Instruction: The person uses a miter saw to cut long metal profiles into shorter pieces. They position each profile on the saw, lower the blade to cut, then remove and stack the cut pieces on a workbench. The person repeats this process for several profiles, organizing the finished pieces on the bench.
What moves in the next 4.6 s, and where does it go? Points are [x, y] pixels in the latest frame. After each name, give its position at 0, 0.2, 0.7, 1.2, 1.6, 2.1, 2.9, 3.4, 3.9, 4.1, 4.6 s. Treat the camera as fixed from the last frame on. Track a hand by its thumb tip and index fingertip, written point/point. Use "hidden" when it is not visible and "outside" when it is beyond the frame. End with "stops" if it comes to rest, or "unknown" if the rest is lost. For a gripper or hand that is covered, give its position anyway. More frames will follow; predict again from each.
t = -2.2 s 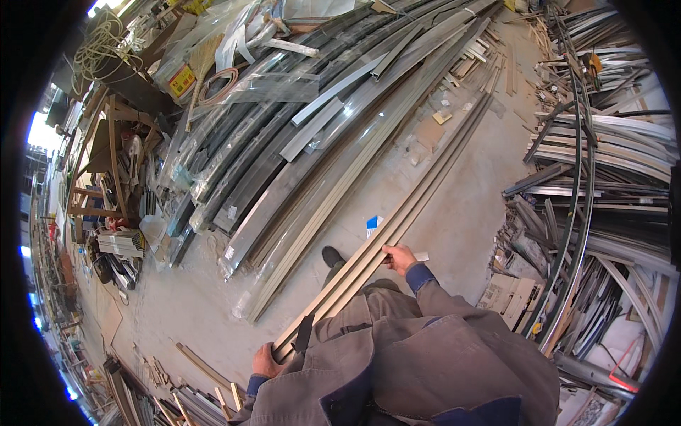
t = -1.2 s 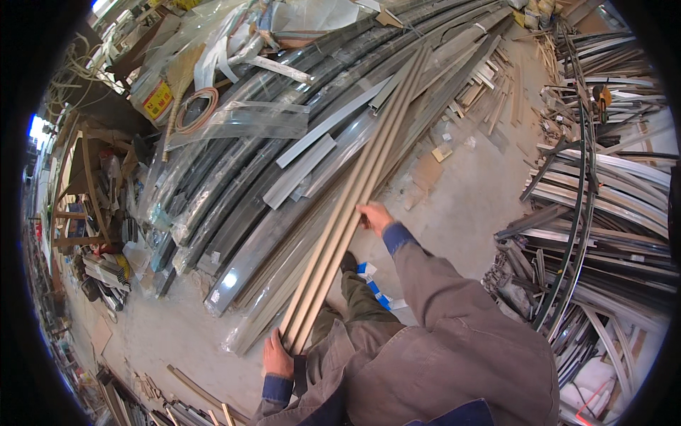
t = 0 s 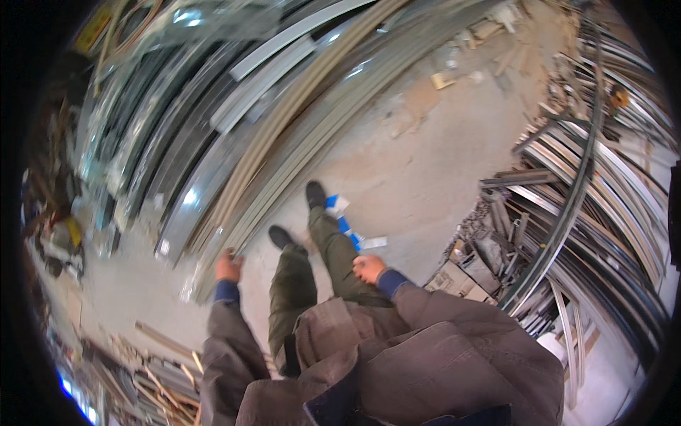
long gray-tan metal profile: [346, 109] [346, 109] [346, 109] [346, 109] [322, 150] [336, 154] [472, 102] hidden outside outside [395, 419]
left hand: [242, 258]/[231, 250] [279, 288]/[269, 282] [290, 298]/[278, 291] [268, 291]/[258, 286] [262, 289]/[251, 284] [284, 297]/[272, 292] [201, 358]/[194, 296] unknown
right hand: [353, 268]/[353, 269] [344, 255]/[343, 259] [322, 219]/[322, 222] [313, 171]/[314, 173] [309, 158]/[310, 161] [321, 177]/[324, 184] [333, 158]/[314, 176] unknown

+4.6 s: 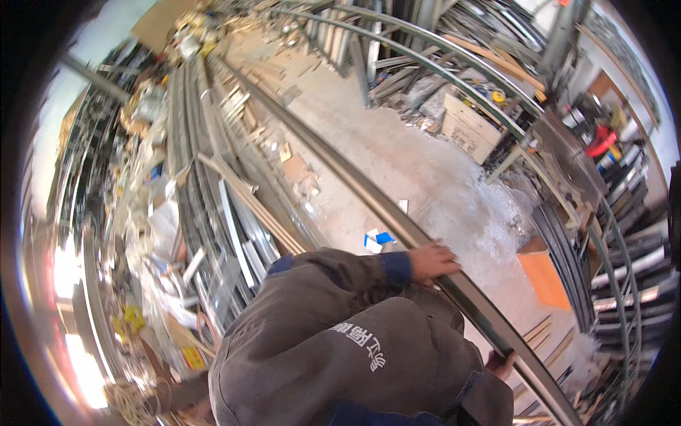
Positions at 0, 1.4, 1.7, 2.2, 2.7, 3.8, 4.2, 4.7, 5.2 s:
long gray-tan metal profile: [426, 253] [552, 290] [543, 254] [487, 181] [528, 178] [548, 217] [540, 176] [493, 181] [522, 183]
left hand: [430, 280]/[459, 266] [547, 323]/[545, 314] [561, 304]/[556, 299] [417, 135]/[412, 138] [478, 148]/[458, 139] [429, 143]/[422, 137] [492, 155]/[487, 152] [373, 99]/[372, 96] [419, 110]/[412, 104]
right hand: [517, 354]/[511, 344] [461, 256]/[469, 247] [480, 252]/[484, 247] [512, 219]/[510, 221] [514, 194]/[510, 195] [554, 242]/[549, 238] [521, 188]/[515, 187] [515, 188]/[512, 187] [554, 229]/[552, 230]

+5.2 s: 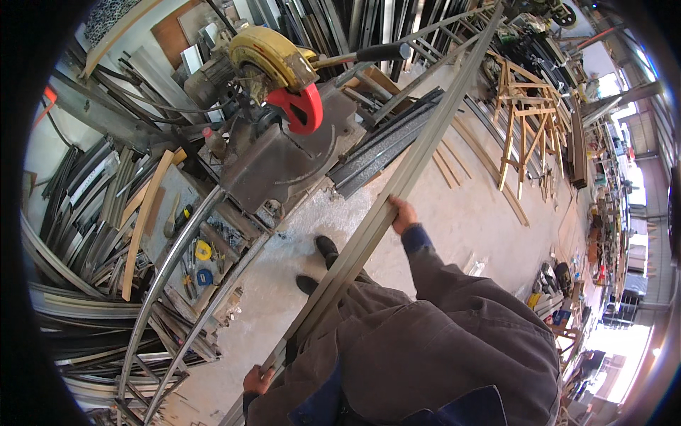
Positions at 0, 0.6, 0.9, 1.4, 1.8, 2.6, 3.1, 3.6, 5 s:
long gray-tan metal profile: [351, 261] [302, 260] [272, 283] [288, 230] [265, 203] [177, 225] [177, 225] [177, 225] [143, 375]
left hand: [273, 371]/[262, 373] [314, 248]/[299, 246] [245, 319]/[236, 328] [267, 255]/[255, 261] [253, 212]/[240, 213] [287, 315]/[285, 316] [273, 408]/[278, 407] [278, 423]/[286, 418] [140, 414]/[143, 413]
right hand: [390, 199]/[387, 195] [364, 178]/[355, 181] [373, 150]/[364, 151] [344, 190]/[344, 188] [371, 236]/[372, 232] [335, 254]/[334, 253] [229, 322]/[234, 319] [187, 372]/[191, 371] [135, 391]/[131, 383]

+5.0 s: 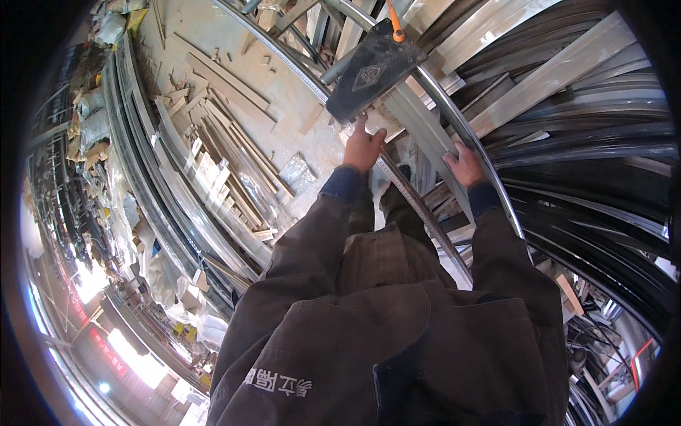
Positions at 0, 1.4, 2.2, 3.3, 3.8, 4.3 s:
long gray-tan metal profile: [463, 183] [489, 215] [505, 263] [488, 233] [518, 273] [536, 293]
small silver metal offcut: [352, 129] [373, 161] [461, 150] hidden hidden hidden
left hand: [383, 133]/[367, 120] [354, 165]/[351, 162] [394, 161]/[397, 150] [439, 130]/[446, 118] [434, 111]/[440, 96] [426, 250]/[426, 240]
right hand: [445, 156]/[455, 142] [476, 189]/[474, 179] [449, 167]/[452, 162] [496, 251]/[493, 247] [485, 254]/[485, 249] [358, 327]/[360, 323]

